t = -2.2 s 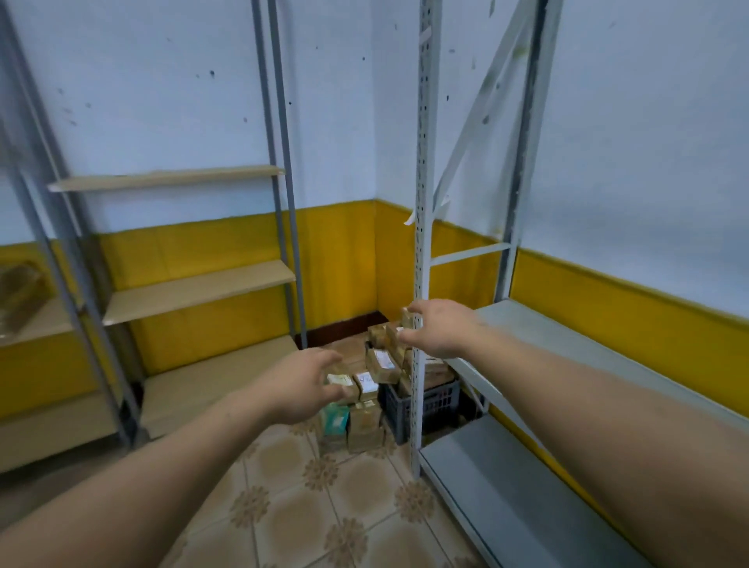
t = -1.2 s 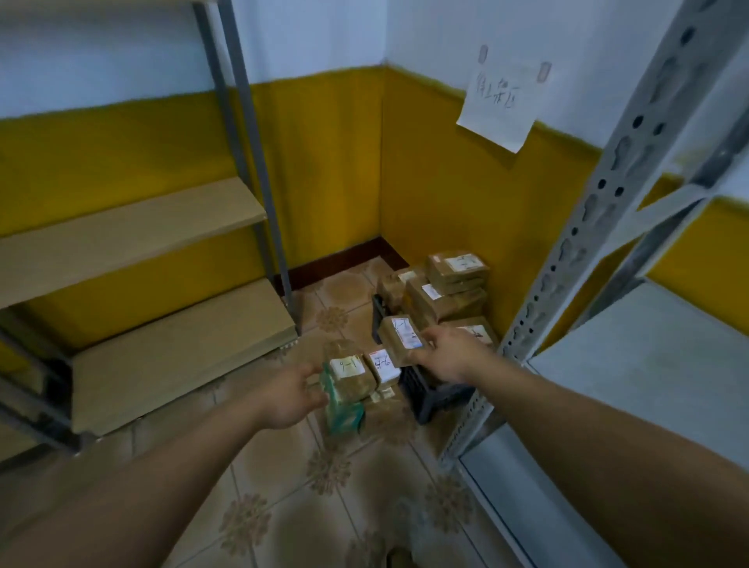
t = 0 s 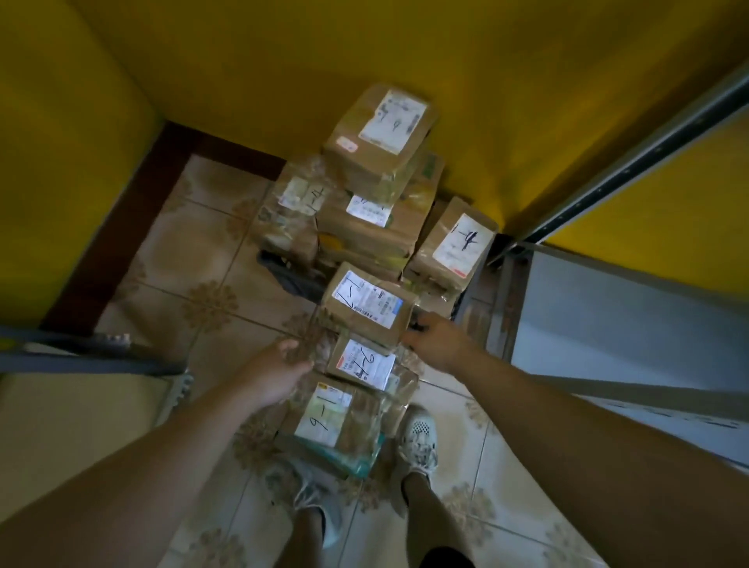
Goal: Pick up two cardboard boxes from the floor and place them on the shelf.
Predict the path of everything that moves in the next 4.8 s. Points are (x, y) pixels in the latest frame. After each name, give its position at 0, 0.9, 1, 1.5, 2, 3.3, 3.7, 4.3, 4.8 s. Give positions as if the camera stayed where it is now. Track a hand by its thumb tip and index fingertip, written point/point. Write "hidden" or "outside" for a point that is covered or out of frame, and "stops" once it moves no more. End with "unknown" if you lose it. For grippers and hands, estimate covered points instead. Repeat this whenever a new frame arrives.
flat cardboard box marked 1-7: (366, 305) (346, 308) (337, 299) (324, 322) (286, 316) (294, 324) (295, 324) (301, 324) (303, 325)
left hand: (314, 354)/(297, 337) (321, 310)/(301, 301) (312, 311)/(288, 298) (303, 330)/(298, 314) (270, 325)/(260, 309) (278, 334)/(270, 317) (280, 332)/(269, 319) (286, 334)/(275, 316) (288, 332)/(272, 315)
right hand: (400, 323)/(407, 342) (371, 312)/(400, 281) (367, 303)/(391, 281) (349, 304)/(348, 283) (342, 344)/(355, 321) (368, 339)/(380, 331) (356, 364)/(380, 345) (361, 367)/(379, 344) (367, 352)/(383, 348)

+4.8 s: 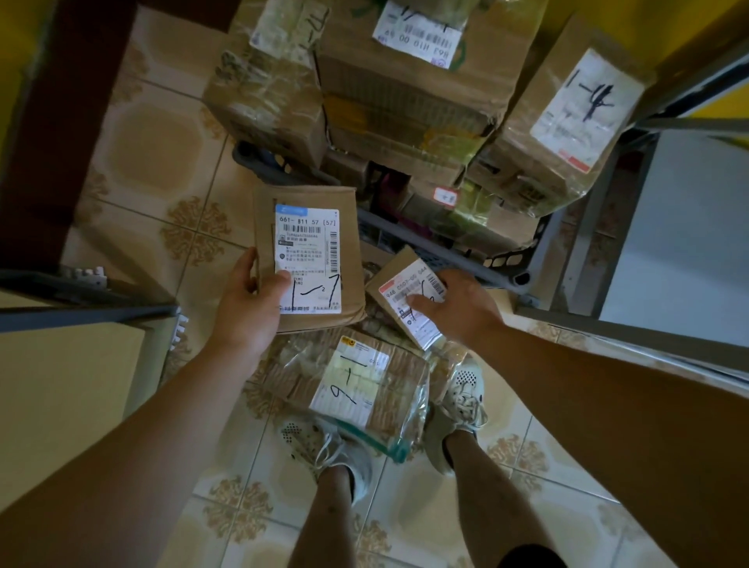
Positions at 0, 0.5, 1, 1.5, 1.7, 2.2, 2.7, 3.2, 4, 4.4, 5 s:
flat cardboard box marked 1-7: (309, 258) (306, 260) (179, 238) hidden hidden hidden hidden hidden hidden outside outside
small cardboard box marked 4-6: (412, 299) (405, 310) (502, 316) hidden hidden hidden hidden hidden hidden outside outside
left hand: (285, 271)/(260, 244) (281, 276)/(265, 252) (106, 289)/(97, 228) unknown
right hand: (405, 297)/(427, 288) (393, 311)/(421, 263) (467, 263)/(476, 208) unknown

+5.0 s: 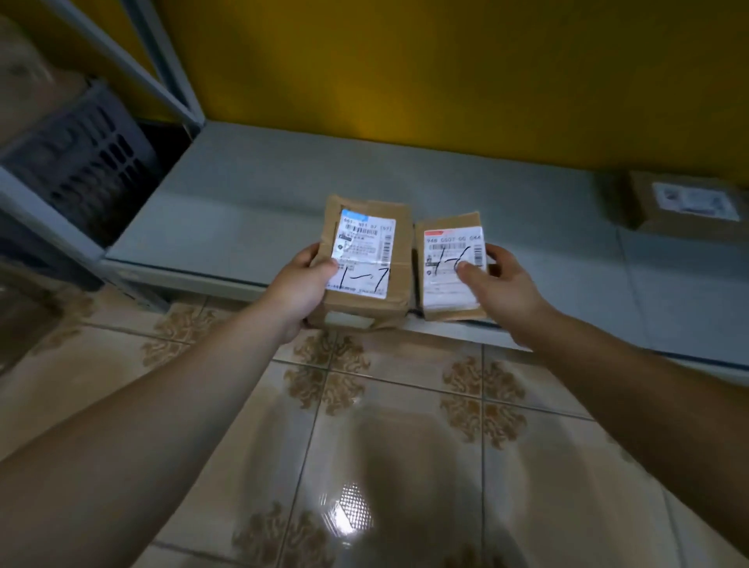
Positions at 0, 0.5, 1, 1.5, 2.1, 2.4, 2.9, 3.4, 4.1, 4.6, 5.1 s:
flat cardboard box marked 1-7: (364, 261) (367, 254) (408, 233) (425, 218) stops
small cardboard box marked 4-6: (452, 266) (469, 258) (539, 221) (556, 198) (539, 169) (541, 166) (546, 203) (490, 172) (493, 177) (516, 171) (515, 169)
left hand: (332, 260)/(337, 247) (370, 250)/(348, 218) (441, 228)/(411, 192) (452, 214)/(427, 180) stops
right hand: (458, 262)/(471, 247) (466, 261)/(492, 223) (530, 229)/(547, 197) (542, 205)/(562, 171) (517, 170)/(538, 146) (518, 183)/(547, 149) (557, 226)/(595, 179) (486, 173)/(508, 144) (493, 185)/(509, 147) (491, 180)/(504, 147) (507, 184)/(537, 139)

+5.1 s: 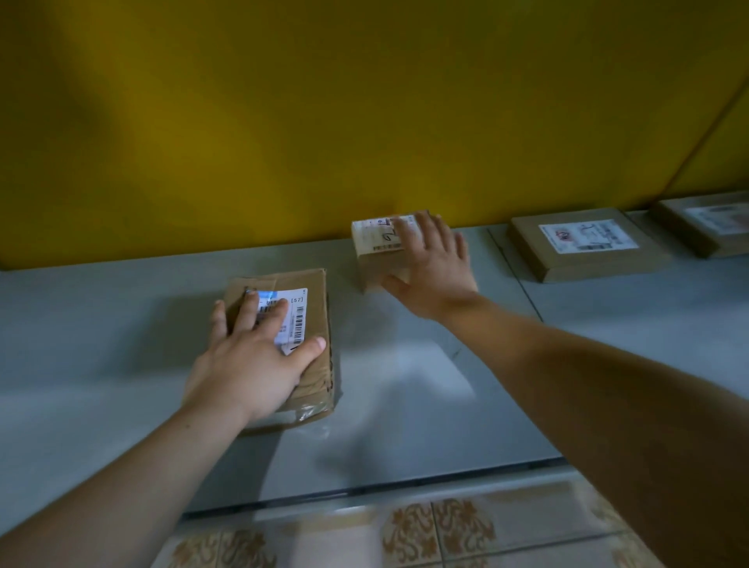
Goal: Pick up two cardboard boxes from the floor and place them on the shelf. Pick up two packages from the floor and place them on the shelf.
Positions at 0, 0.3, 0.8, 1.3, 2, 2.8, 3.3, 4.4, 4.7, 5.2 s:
flat cardboard box marked 1-7: (279, 344) (279, 350) (420, 384) (585, 372) (660, 328) (741, 335) outside hidden hidden hidden
left hand: (317, 331)/(281, 290) (332, 340)/(283, 294) (469, 440)/(413, 341) (631, 436)/(609, 346) (701, 364)/(667, 292) (738, 374)/(684, 297) outside unknown
right hand: (382, 272)/(400, 214) (556, 352)/(575, 317) (570, 365)/(581, 321) (690, 348)/(699, 317) outside outside outside unknown

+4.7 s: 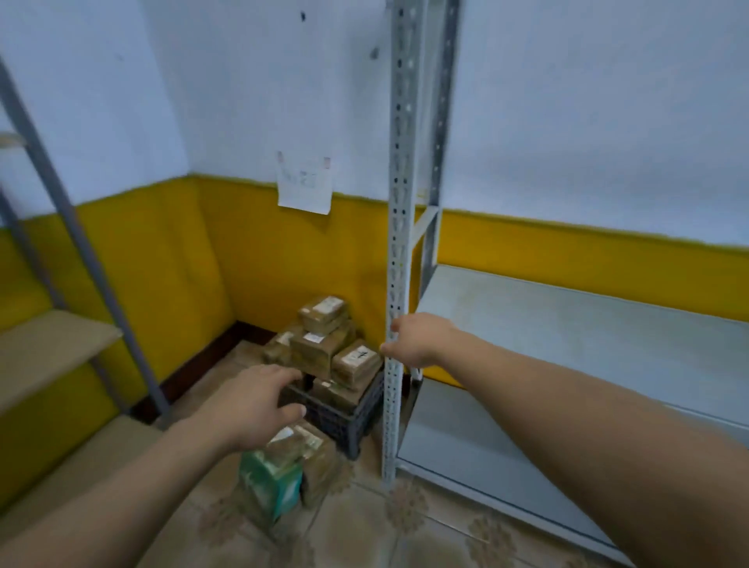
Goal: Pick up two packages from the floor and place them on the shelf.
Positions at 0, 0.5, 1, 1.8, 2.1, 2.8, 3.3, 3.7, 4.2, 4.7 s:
tape-wrapped brown package marked 9-1: (281, 445) (281, 445) (281, 445) (275, 445) (277, 441) (277, 434) (273, 408) (280, 391) (291, 347) (296, 342)
left hand: (312, 403)/(304, 364) (228, 387)/(224, 373) (242, 379)/(237, 379) (261, 421)/(257, 418) (261, 421)/(254, 420) (260, 407)/(254, 404) (269, 396)/(267, 401) (273, 380)/(272, 374) (279, 344)/(279, 329) (290, 340)/(287, 328)
right hand: (377, 343)/(395, 328) (292, 342)/(312, 333) (291, 348)/(303, 349) (288, 430)/(292, 441) (288, 423)/(298, 428) (287, 423)/(307, 425) (283, 400)/(296, 405) (285, 392)/(296, 386) (298, 344)/(307, 346) (340, 349)/(359, 345)

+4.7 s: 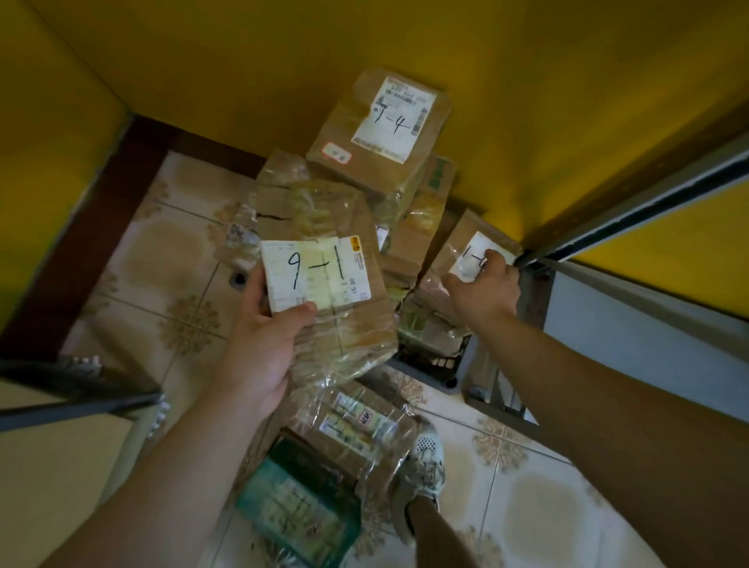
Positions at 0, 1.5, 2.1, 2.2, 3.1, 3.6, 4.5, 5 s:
taped cardboard box marked 1-4: (468, 265) (463, 260) hidden hidden hidden hidden hidden outside
right hand: (444, 272)/(488, 250) (472, 280)/(505, 270) unknown

